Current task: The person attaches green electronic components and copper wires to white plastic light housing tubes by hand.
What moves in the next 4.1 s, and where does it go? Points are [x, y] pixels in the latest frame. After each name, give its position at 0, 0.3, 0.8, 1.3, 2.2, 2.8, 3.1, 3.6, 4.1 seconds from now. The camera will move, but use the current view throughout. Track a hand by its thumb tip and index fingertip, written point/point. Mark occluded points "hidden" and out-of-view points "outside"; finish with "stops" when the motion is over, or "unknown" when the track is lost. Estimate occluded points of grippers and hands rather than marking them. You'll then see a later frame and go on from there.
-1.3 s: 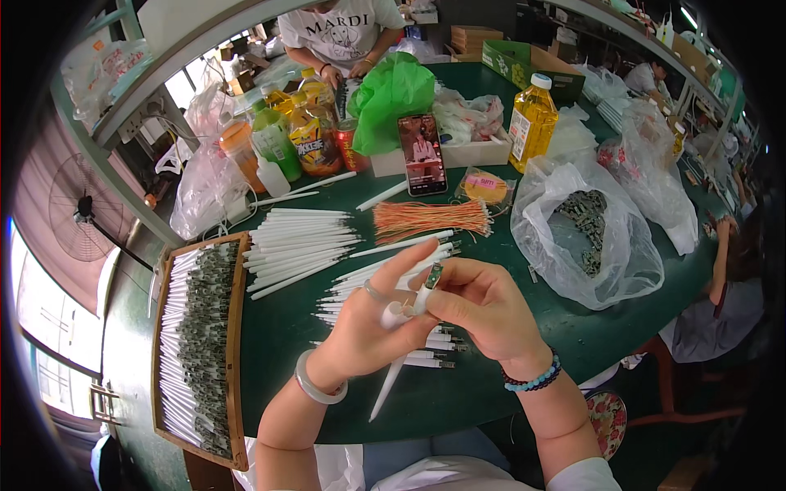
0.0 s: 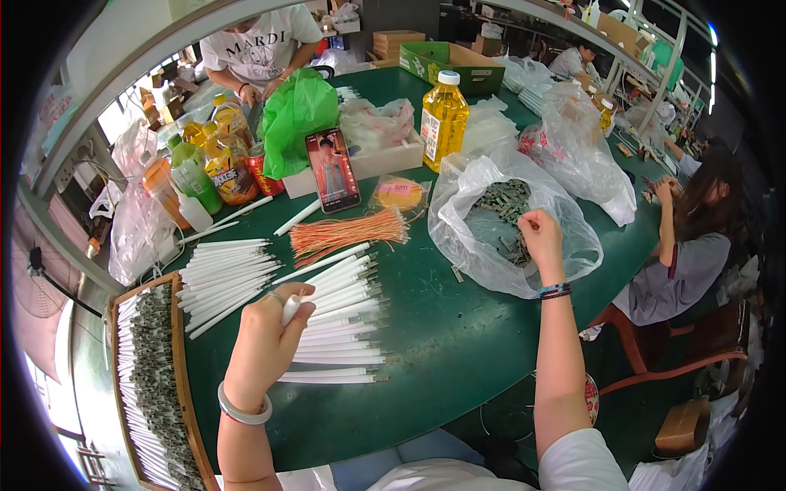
white plastic tube: [295, 307] [310, 323] [324, 337] [331, 334] [343, 328] [345, 331] [319, 334] hidden hidden
white plastic tube: [289, 313] [300, 329] [312, 337] [315, 334] [333, 351] hidden hidden hidden [316, 326]
small green circuit board: hidden [441, 256] [368, 309] [378, 285] [356, 300] [363, 311] hidden hidden hidden
left hand: [307, 304]/[307, 298] [335, 323]/[343, 328] [352, 323]/[358, 321] [348, 329]/[352, 289] [355, 345]/[352, 293] [332, 344]/[337, 292] [325, 333]/[344, 303] [323, 330]/[337, 304] [348, 320]/[346, 322]
right hand: [517, 226]/[521, 224] [447, 251]/[442, 229] [371, 316]/[366, 291] [374, 300]/[378, 265] [362, 309]/[355, 285] [368, 334]/[365, 300] [495, 218]/[495, 200] [515, 228]/[518, 223] [365, 324]/[357, 314]

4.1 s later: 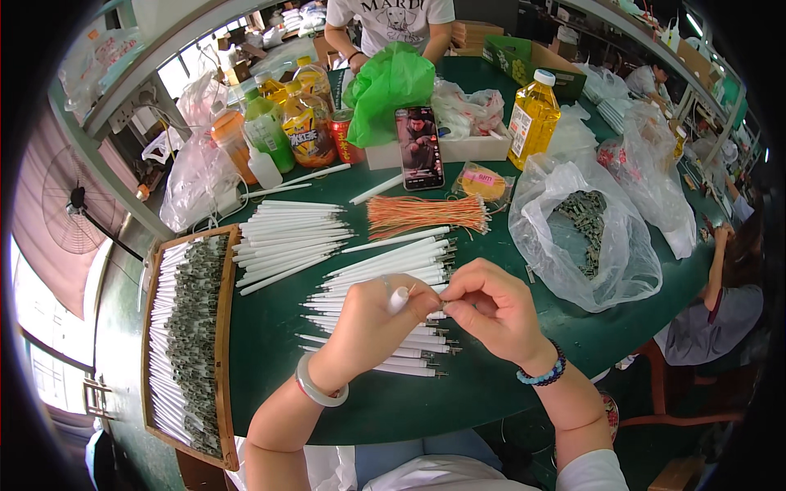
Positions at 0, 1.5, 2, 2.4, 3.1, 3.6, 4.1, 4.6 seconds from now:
white plastic tube: [397, 303] [419, 307] [421, 309] [422, 311] [402, 331] [417, 311] [421, 310] [392, 348]
small green circuit board: [443, 302] [448, 267] [460, 285] [455, 275] [463, 276] [453, 266] [446, 283] [413, 270]
left hand: [432, 301]/[429, 303] [420, 302]/[430, 269] [430, 313]/[444, 292] [426, 306]/[437, 281] [422, 303]/[433, 283] [419, 301]/[433, 278] [424, 307]/[430, 274] [381, 272]/[411, 241]
right hand: [451, 309]/[446, 297] [448, 279]/[450, 247] [459, 292]/[465, 262] [454, 286]/[455, 252] [463, 286]/[467, 252] [452, 279]/[456, 243] [448, 294]/[446, 260] [431, 298]/[427, 286]

